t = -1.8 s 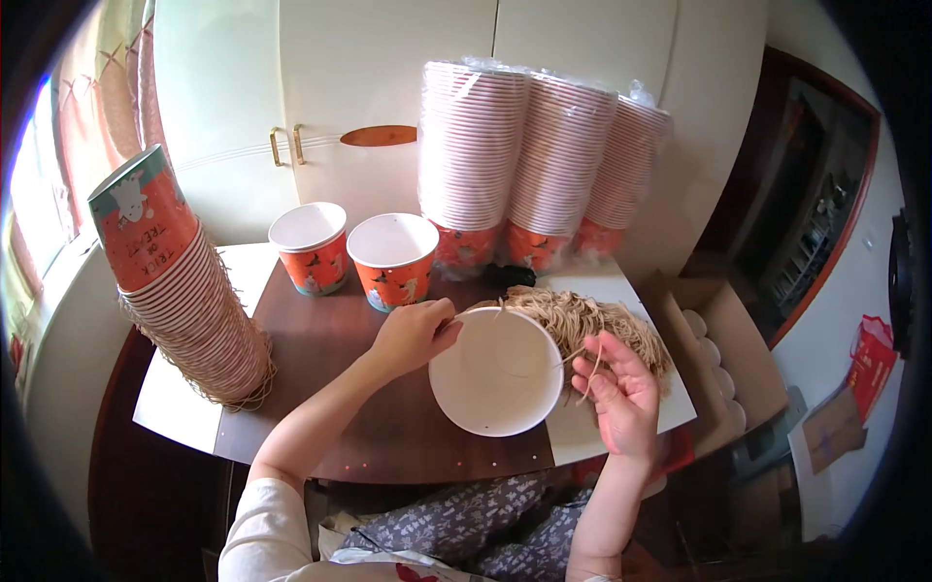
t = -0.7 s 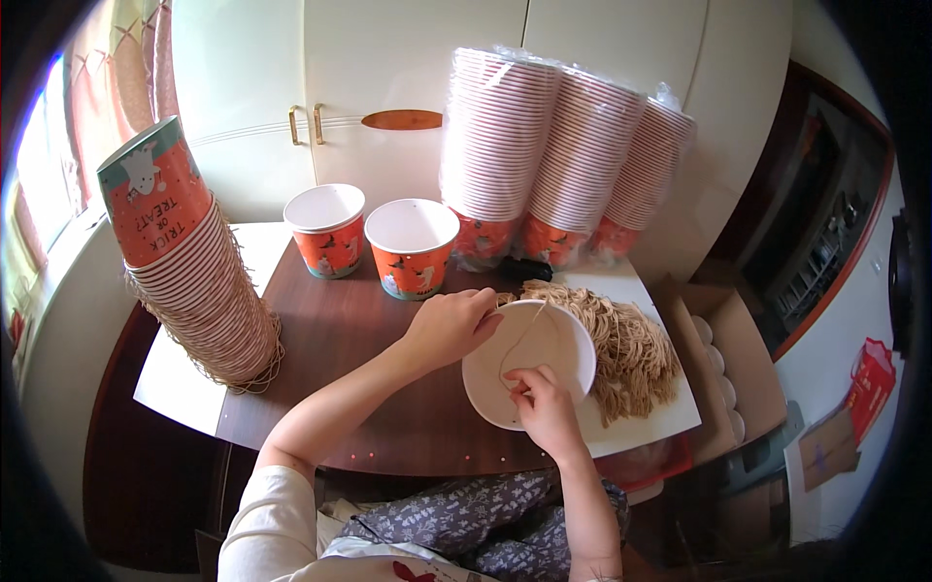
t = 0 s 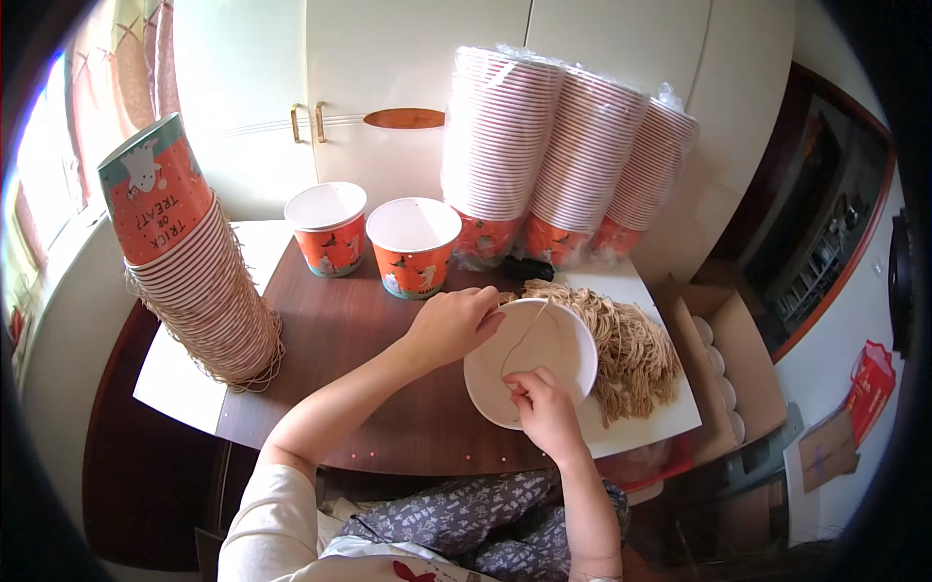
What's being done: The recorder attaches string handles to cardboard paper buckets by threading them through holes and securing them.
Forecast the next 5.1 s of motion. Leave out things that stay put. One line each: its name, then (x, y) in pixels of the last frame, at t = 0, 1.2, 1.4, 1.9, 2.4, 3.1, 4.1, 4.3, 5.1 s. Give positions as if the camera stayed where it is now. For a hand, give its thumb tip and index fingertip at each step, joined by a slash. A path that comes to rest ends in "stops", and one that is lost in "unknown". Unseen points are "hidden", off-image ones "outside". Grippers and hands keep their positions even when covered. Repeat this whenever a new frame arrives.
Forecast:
orange Halloween paper bucket: (530, 364) (530, 348) (528, 345) (540, 328) (545, 335) (527, 356) (505, 382) stops
twine handle string: hidden (516, 336) (515, 338) (521, 335) (534, 337) (519, 354) (499, 397) (498, 397) (497, 410)
left hand: (499, 316)/(487, 308) (498, 303)/(484, 296) (493, 298)/(481, 291) (486, 286)/(474, 286) (514, 394)/(508, 385) (484, 442)/(484, 435) (439, 419)/(437, 425) (460, 422)/(455, 419) (480, 407)/(482, 407)

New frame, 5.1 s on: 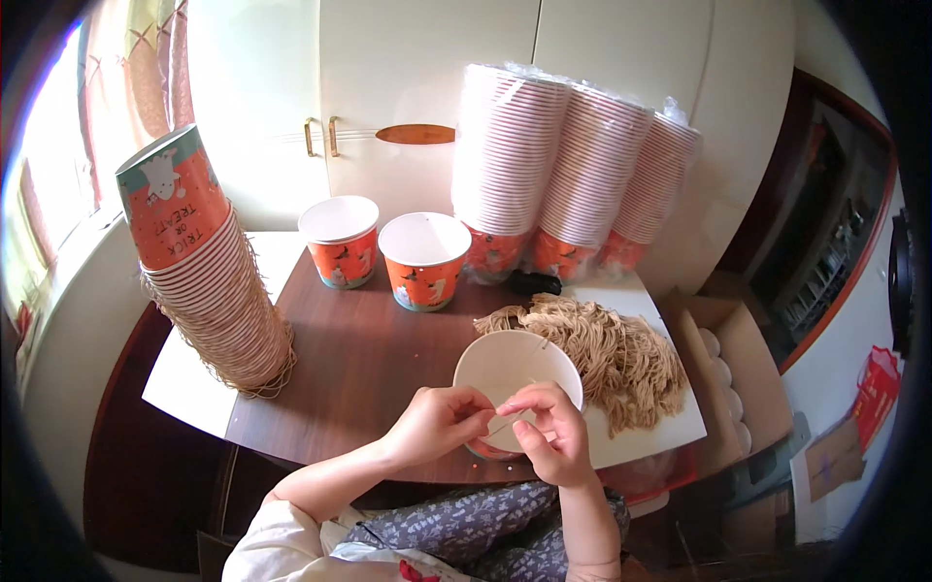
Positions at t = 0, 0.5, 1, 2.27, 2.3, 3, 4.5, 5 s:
twine handle string: (504, 419) (510, 409) (508, 387) (523, 374) stops
left hand: (487, 417)/(490, 416) (501, 444)/(498, 440) (486, 420)/(487, 431) (481, 422)/(480, 419) (481, 422)/(480, 418) (473, 417)/(474, 406) (477, 421)/(481, 408) (482, 422)/(482, 412)
right hand: (516, 420)/(513, 403) (509, 405)/(497, 377) (499, 435)/(504, 422) (490, 440)/(497, 432) (489, 439)/(497, 431) (488, 429)/(493, 425) (495, 420)/(501, 415) (498, 418)/(502, 414)

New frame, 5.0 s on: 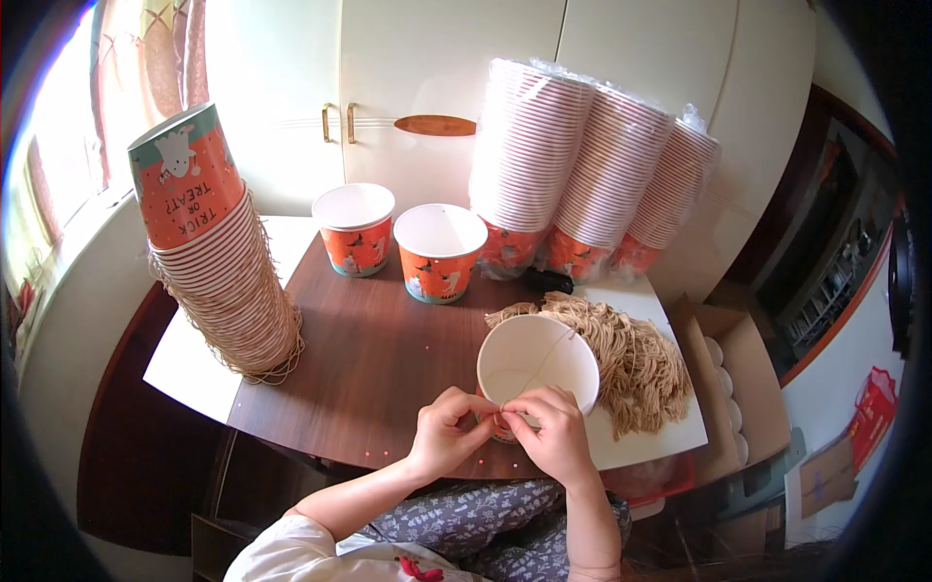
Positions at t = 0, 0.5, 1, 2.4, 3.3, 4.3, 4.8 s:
twine handle string: (536, 371) (536, 370) (537, 371) (533, 369) (533, 372) (514, 404) (513, 407)

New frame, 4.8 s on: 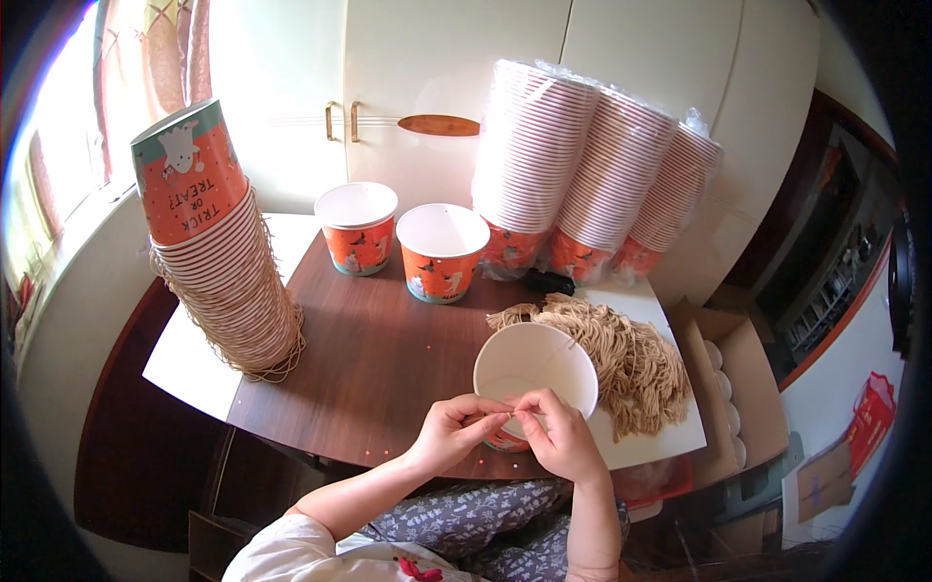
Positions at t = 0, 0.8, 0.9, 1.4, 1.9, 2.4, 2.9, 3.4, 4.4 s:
right hand: (519, 412)/(525, 405) (518, 413)/(523, 406) (518, 414)/(523, 407) (519, 418)/(523, 410) (521, 415)/(527, 411) (523, 411)/(529, 409) (525, 406)/(528, 407) (526, 404)/(525, 400) (548, 387)/(558, 392)

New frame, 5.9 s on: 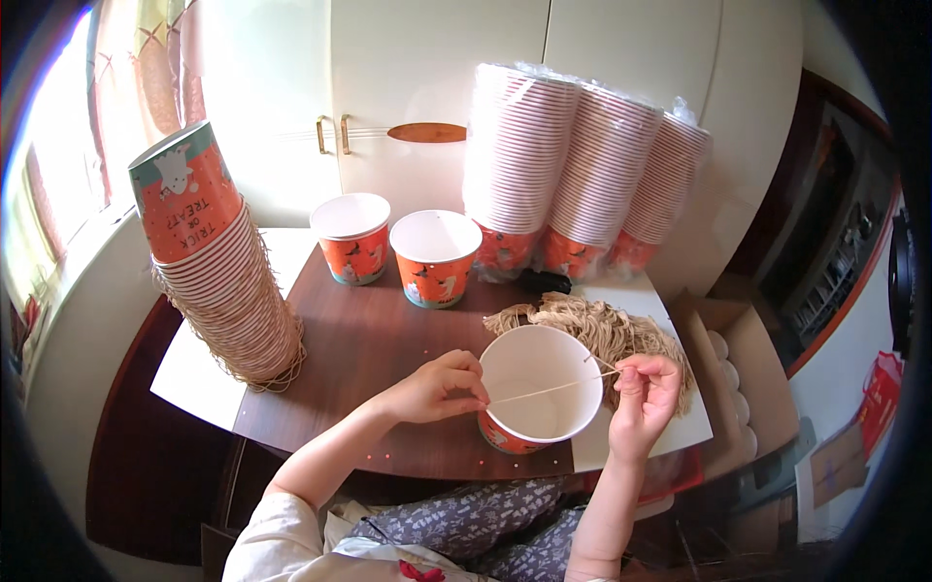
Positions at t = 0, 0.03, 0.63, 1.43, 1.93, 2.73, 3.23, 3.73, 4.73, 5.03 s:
orange Halloween paper bucket: (539, 388) (538, 388) (542, 392) (543, 344) (457, 288) (154, 60) (162, 121) (165, 141) (175, 185) (169, 185)
twine handle string: (561, 386) (560, 385) (556, 441) (524, 422) (416, 334) (222, 134) (230, 189) hidden hidden hidden
left hand: (480, 406)/(482, 401) (480, 406)/(482, 401) (470, 401)/(467, 402) (483, 357)/(475, 366) (367, 289)/(358, 300) (132, 134)/(124, 141) (148, 183)/(146, 179) (155, 210)/(153, 201) (170, 252)/(164, 244) (191, 176)/(176, 132)
right hand: (624, 368)/(636, 367) (626, 368)/(638, 368) (600, 445)/(599, 430) (531, 461)/(537, 432) (540, 416)/(538, 402) (508, 411)/(504, 406) (503, 415)/(499, 410) (261, 301)/(262, 283) (251, 297)/(240, 276) (277, 265)/(275, 250)

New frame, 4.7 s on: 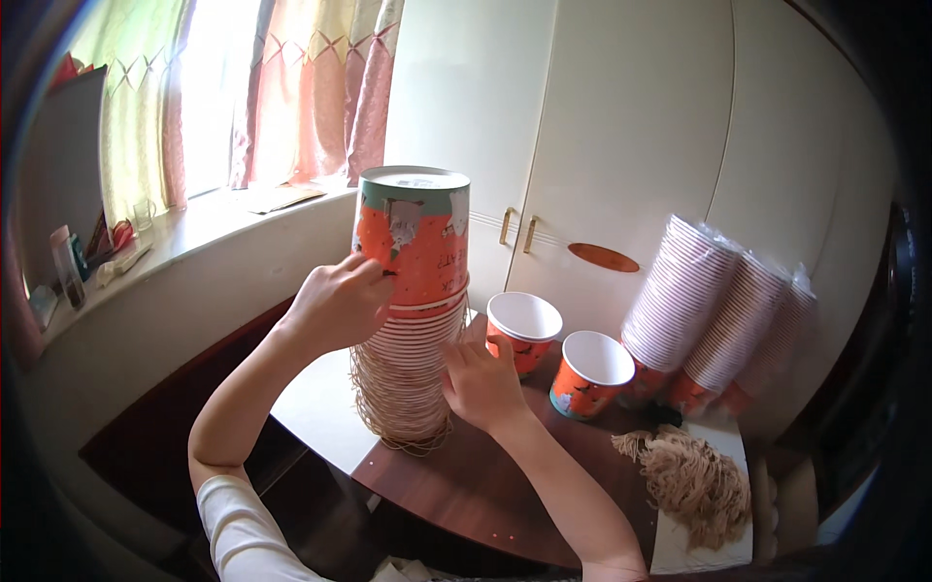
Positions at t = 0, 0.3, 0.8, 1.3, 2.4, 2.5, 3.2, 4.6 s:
orange Halloween paper bucket: (412, 237) (417, 239) (417, 247) (414, 244) (416, 253) (419, 252) (442, 259) (485, 261)
stack of buckets with twine handles: (405, 356) (405, 356) (412, 351) (414, 360) (407, 364) (409, 363) (423, 376) (472, 375)
left hand: (382, 299)/(380, 289) (442, 241)/(444, 190) (429, 245)/(427, 196) (435, 243)/(418, 193) (356, 320)/(363, 290) (357, 325)/(363, 290) (407, 356)/(376, 304) (479, 240)/(453, 206)
right hand: (447, 370)/(448, 350) (474, 347)/(474, 332) (417, 395)/(408, 366) (503, 499)/(499, 478) (460, 318)/(463, 307) (462, 318)/(465, 308) (462, 347)/(452, 331) (475, 396)/(487, 366)

